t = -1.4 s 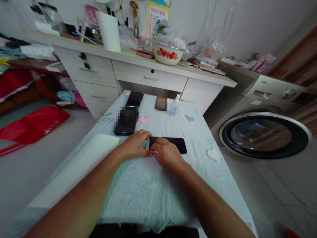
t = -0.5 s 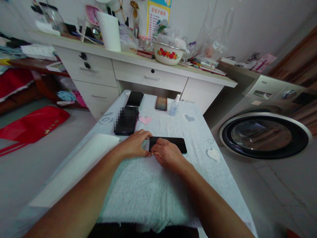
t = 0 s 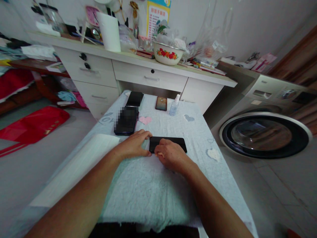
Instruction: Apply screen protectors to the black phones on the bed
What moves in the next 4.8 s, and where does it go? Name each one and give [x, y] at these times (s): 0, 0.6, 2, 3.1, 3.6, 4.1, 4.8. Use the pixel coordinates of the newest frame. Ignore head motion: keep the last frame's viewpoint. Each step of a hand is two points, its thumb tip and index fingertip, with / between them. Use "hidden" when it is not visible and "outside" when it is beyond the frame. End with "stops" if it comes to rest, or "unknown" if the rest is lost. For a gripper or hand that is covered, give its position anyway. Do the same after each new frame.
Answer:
small orange cloth: [160, 155] [175, 153] [153, 154] [166, 153] [177, 152] [186, 152] [191, 151]
right hand: [159, 153]/[157, 156] [174, 153]/[171, 157] [152, 153]/[149, 154] [165, 152]/[164, 156] [176, 152]/[173, 156] [187, 153]/[182, 157] [192, 154]/[187, 157]

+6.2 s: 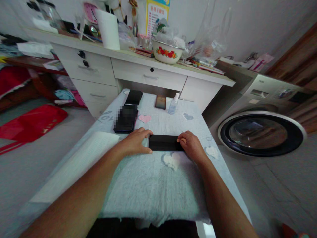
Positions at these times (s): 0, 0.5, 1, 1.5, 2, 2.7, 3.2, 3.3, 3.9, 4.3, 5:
small orange cloth: [182, 140] [181, 137] [181, 138] [184, 144] [187, 148] [177, 147] [180, 143] [181, 141] [178, 142] [171, 145] [179, 141]
right hand: [181, 140]/[178, 141] [179, 137]/[176, 138] [179, 138]/[177, 139] [183, 146]/[179, 147] [186, 151]/[182, 152] [176, 148]/[171, 149] [177, 143]/[175, 145] [178, 142]/[176, 143] [175, 143]/[173, 143] [169, 145]/[166, 146] [177, 141]/[175, 142]

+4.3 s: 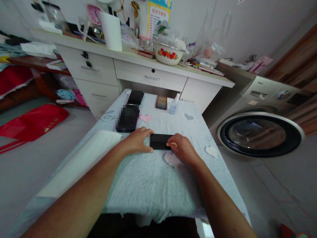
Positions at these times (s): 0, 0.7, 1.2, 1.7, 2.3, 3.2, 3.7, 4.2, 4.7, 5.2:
small orange cloth: [172, 144] [180, 140] [184, 138] [175, 141] [165, 146] [171, 142] [175, 140] [181, 138] [181, 140] [170, 143]
right hand: [170, 144]/[167, 145] [177, 140]/[175, 141] [181, 139]/[180, 140] [174, 140]/[171, 141] [164, 146]/[160, 147] [168, 141]/[166, 142] [173, 139]/[171, 140] [179, 138]/[178, 139] [179, 140]/[178, 141] [169, 142]/[167, 143]

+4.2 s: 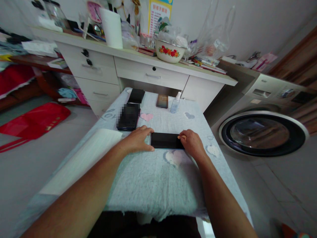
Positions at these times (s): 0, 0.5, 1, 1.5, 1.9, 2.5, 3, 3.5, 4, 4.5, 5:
small orange cloth: [182, 137] [182, 139] [172, 142] [165, 148] [167, 149] [177, 142] [166, 145] [171, 148] [186, 146] [192, 145] [195, 135]
right hand: [180, 137]/[179, 138] [180, 139]/[179, 140] [170, 141]/[168, 142] [164, 148]/[160, 149] [165, 149]/[162, 149] [176, 142]/[173, 143] [165, 145]/[161, 146] [169, 148]/[166, 149] [187, 148]/[182, 150] [192, 147]/[188, 148] [192, 136]/[189, 136]

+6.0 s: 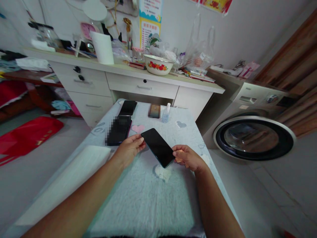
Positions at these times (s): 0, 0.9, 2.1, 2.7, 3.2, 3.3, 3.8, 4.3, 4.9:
black phone with blue edge: [158, 147] [187, 128] stops
small orange cloth: [179, 158] [199, 147] [197, 140] [195, 139] [193, 140] [188, 139] [169, 145] stops
left hand: [144, 139]/[144, 137] [188, 139]/[186, 135] [188, 134]/[185, 131] [187, 135]/[185, 131] [185, 141]/[185, 134] [181, 141]/[182, 134] [132, 136]/[123, 126] [128, 137]/[114, 130] [129, 136]/[116, 126]
right hand: [174, 154]/[173, 153] [194, 136]/[196, 138] [194, 132]/[194, 134] [194, 134]/[192, 134] [193, 131]/[190, 134] [187, 130]/[186, 133] [165, 141]/[166, 140] [166, 142]/[166, 141] [165, 144]/[166, 142]

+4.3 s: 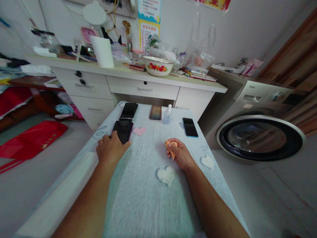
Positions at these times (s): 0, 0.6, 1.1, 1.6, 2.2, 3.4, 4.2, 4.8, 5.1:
small orange cloth: [172, 149] [171, 150] [171, 150] [169, 147] [167, 146] [168, 150] [169, 151] [166, 140] [162, 141]
black phone: [121, 133] [124, 132] [150, 151] [153, 157] [153, 158] [158, 160] stops
left hand: [130, 140]/[115, 133] [130, 140]/[117, 129] [151, 160]/[145, 144] [159, 172]/[150, 151] [154, 164]/[151, 143] [147, 146]/[152, 141] [147, 146]/[152, 141] [146, 146]/[151, 141] [146, 146]/[149, 142]
right hand: [168, 145]/[168, 143] [167, 147]/[168, 145] [168, 145]/[168, 145] [165, 145]/[165, 146] [165, 146]/[163, 145] [167, 151]/[163, 151] [166, 153]/[164, 154] [165, 140]/[162, 141] [161, 140]/[157, 141]

